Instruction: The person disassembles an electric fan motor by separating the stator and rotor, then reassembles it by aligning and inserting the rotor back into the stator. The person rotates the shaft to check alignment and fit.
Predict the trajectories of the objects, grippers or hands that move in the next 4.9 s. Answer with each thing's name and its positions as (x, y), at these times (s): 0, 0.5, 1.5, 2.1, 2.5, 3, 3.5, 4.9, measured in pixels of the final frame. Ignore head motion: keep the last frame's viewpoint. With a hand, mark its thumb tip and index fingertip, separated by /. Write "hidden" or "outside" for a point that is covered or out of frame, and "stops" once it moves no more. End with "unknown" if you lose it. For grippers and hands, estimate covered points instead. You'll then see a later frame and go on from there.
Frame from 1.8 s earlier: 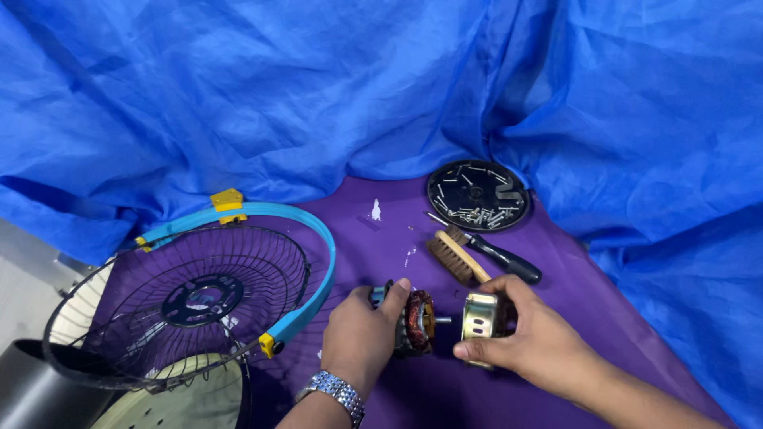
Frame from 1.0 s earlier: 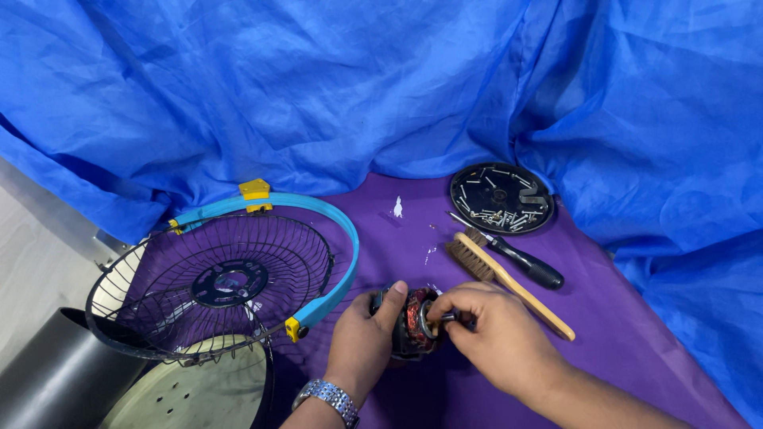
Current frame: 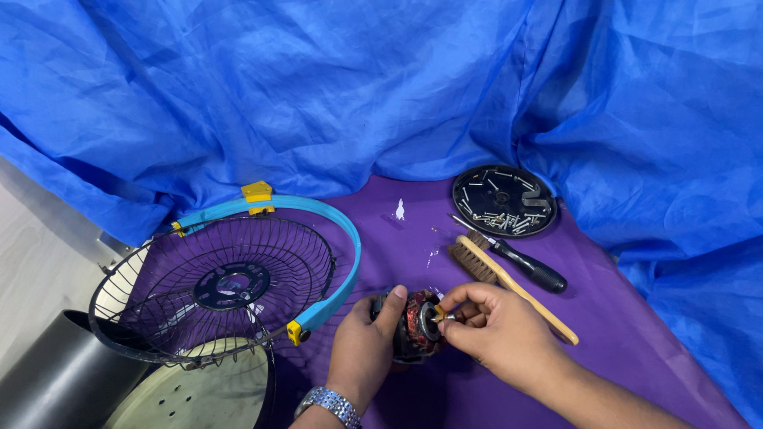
fan motor body with copper windings: (408, 324) (410, 323) (418, 323) (433, 324) (435, 321) (431, 315) (434, 314) (420, 312)
left hand: (403, 287)/(400, 306) (399, 289)/(397, 309) (382, 291)/(403, 307) (429, 317)/(414, 289) (430, 327)/(412, 292) (425, 314)/(404, 286) (434, 312)/(428, 287) (389, 308)/(399, 287)
right hand: (445, 330)/(441, 315) (447, 325)/(442, 310) (458, 325)/(465, 316) (466, 344)/(480, 344) (466, 340)/(476, 358) (463, 330)/(466, 344) (459, 334)/(470, 354) (414, 349)/(428, 278)

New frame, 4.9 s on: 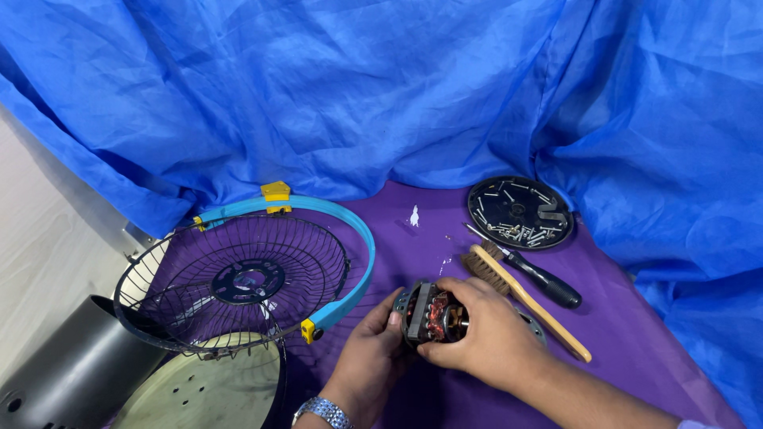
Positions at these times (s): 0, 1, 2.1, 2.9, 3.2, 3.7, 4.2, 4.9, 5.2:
fan motor body with copper windings: (429, 316) (436, 324) (443, 327) (440, 329) (441, 329) (444, 331) (448, 343) (449, 324) (442, 312)
left hand: (398, 310)/(409, 290) (445, 387)/(411, 268) (452, 363)/(432, 293) (447, 366)/(428, 297) (447, 372)/(435, 303) (458, 381)/(442, 303) (464, 408)/(435, 317) (455, 338)/(440, 305) (463, 345)/(426, 285)
right hand: (422, 352)/(438, 282) (412, 357)/(440, 299) (422, 345)/(433, 311) (421, 341)/(441, 312) (416, 349)/(431, 310) (414, 332)/(441, 312) (431, 299)/(433, 322) (446, 293)/(445, 286) (456, 302)/(445, 277)

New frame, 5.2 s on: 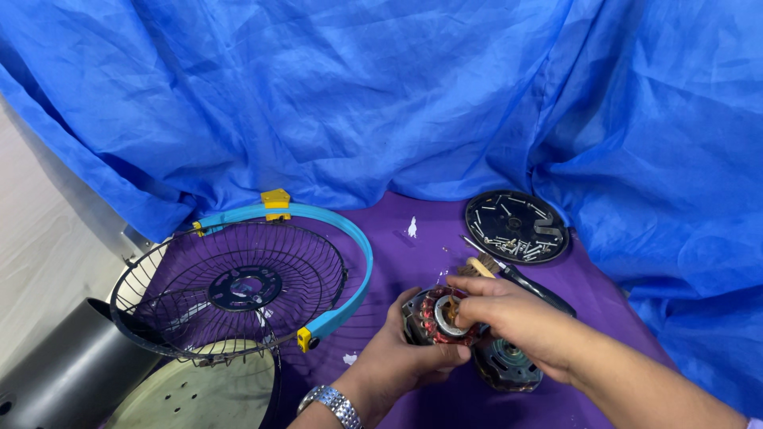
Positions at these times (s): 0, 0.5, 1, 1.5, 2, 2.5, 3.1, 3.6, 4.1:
fan motor body with copper windings: (440, 322) (439, 321) (449, 329) (448, 330) (453, 332) (452, 337) (435, 337) (438, 339) (437, 344)
brass-coloured motor end cover: (509, 361) (509, 361) (509, 361) (509, 361) (509, 361) (515, 354) (516, 327) (470, 316) (461, 316)
left hand: (461, 355)/(425, 295) (465, 372)/(429, 291) (464, 388)/(451, 302) (456, 382)/(455, 308) (477, 369)/(451, 306) (440, 309)/(451, 304) (444, 328)/(430, 306) (402, 299)/(445, 302) (407, 299)/(437, 295)
right hand: (455, 313)/(443, 288) (455, 316)/(442, 284) (433, 330)/(458, 288) (435, 333)/(456, 292) (451, 280)/(467, 265) (499, 354)/(480, 310) (501, 327)/(500, 293) (441, 333)/(456, 264) (426, 325)/(459, 256)

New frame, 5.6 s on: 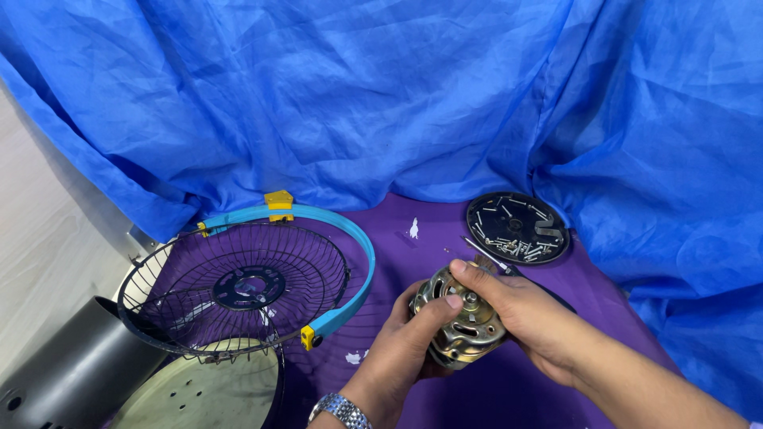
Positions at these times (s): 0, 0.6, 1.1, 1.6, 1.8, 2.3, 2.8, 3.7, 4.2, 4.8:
fan motor body with copper windings: (444, 334) (436, 304) (442, 303) (452, 301) (455, 302) (444, 308) (454, 312) (454, 317) stops
brass-coloured motor end cover: (463, 313) (461, 305) (470, 306) (477, 310) (478, 310) (468, 314) (480, 319) stops
left hand: (456, 291)/(440, 289) (463, 303)/(442, 264) (457, 307)/(422, 267) (498, 316)/(447, 275) (511, 326)/(448, 271) (461, 281)/(433, 279) (486, 301)/(447, 291) (484, 301)/(444, 300) (498, 309)/(436, 302) (493, 327)/(454, 298)
right hand: (459, 261)/(440, 296) (478, 265)/(452, 284) (512, 239)/(468, 271) (510, 240)/(475, 261) (516, 243)/(484, 260) (499, 247)/(463, 263) (511, 238)/(476, 266) (506, 233)/(475, 272) (486, 241)/(473, 268) (492, 280)/(463, 288)

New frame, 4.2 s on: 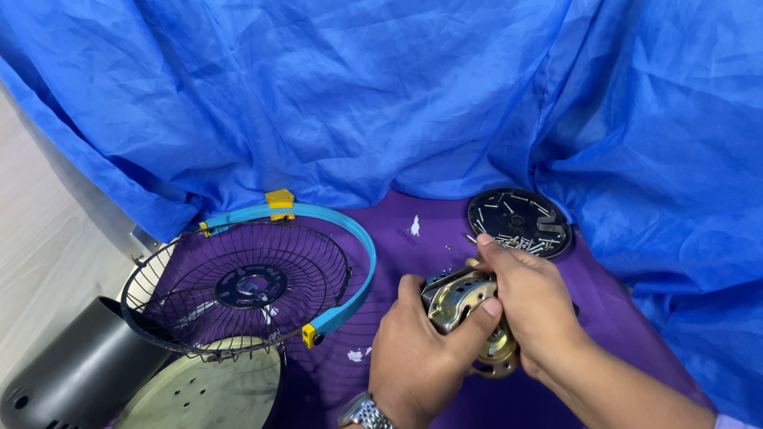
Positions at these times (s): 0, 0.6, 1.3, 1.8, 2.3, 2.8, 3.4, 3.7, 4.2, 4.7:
fan motor body with copper windings: (453, 315) (456, 320) (455, 319) (456, 326) (453, 328) (456, 329) (456, 333) (454, 335) (458, 341) (458, 342)
brass-coloured motor end cover: (478, 323) (479, 321) (481, 322) (481, 333) (475, 334) (477, 335) (474, 337) (471, 337) (478, 344) (477, 340)
left hand: (498, 306)/(437, 300) (493, 324)/(455, 295) (497, 339)/(438, 280) (489, 321)/(434, 288) (479, 320)/(431, 292) (482, 323)/(444, 294) (482, 316)/(449, 294) (468, 294)/(436, 308) (469, 298)/(445, 311) (486, 320)/(421, 306)
right hand: (487, 238)/(473, 265) (493, 277)/(464, 285) (474, 261)/(464, 275) (475, 272)/(464, 282) (463, 275)/(460, 283) (468, 267)/(461, 287) (484, 264)/(468, 291) (472, 274)/(462, 290) (483, 271)/(465, 292) (487, 272)/(471, 302)

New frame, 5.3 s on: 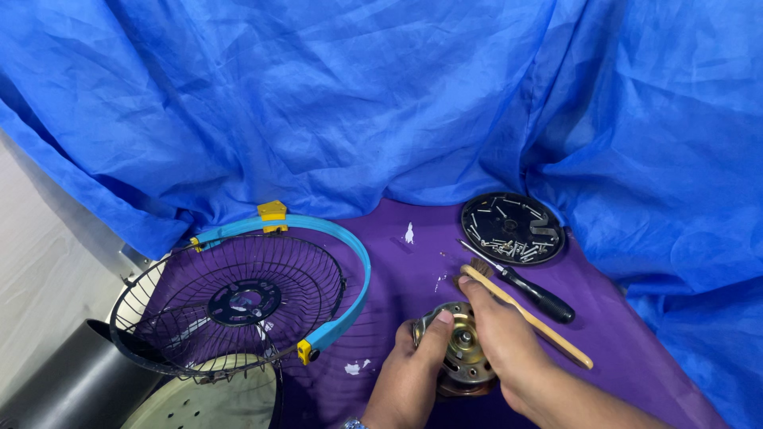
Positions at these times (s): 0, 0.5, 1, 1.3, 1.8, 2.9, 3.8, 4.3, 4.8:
fan motor body with copper windings: (455, 357) (455, 358) (453, 352) (452, 351) (444, 342) (444, 358) (446, 363) (427, 313) (420, 313)
brass-coloured motor end cover: (461, 343) (459, 344) (455, 331) (451, 328) (443, 313) (441, 336) (447, 347) (384, 316) (372, 321)
left hand: (443, 314)/(432, 326) (440, 318)/(435, 326) (431, 308)/(431, 319) (424, 303)/(429, 315) (422, 288)/(447, 319) (416, 280)/(435, 315) (416, 300)/(429, 340) (381, 271)/(464, 287) (386, 271)/(466, 287)
right hand: (467, 278)/(445, 306) (465, 293)/(456, 318) (476, 271)/(452, 307) (482, 292)/(454, 307) (463, 289)/(452, 305) (474, 285)/(455, 318) (464, 293)/(444, 326) (496, 296)/(471, 280) (494, 368)/(459, 236)

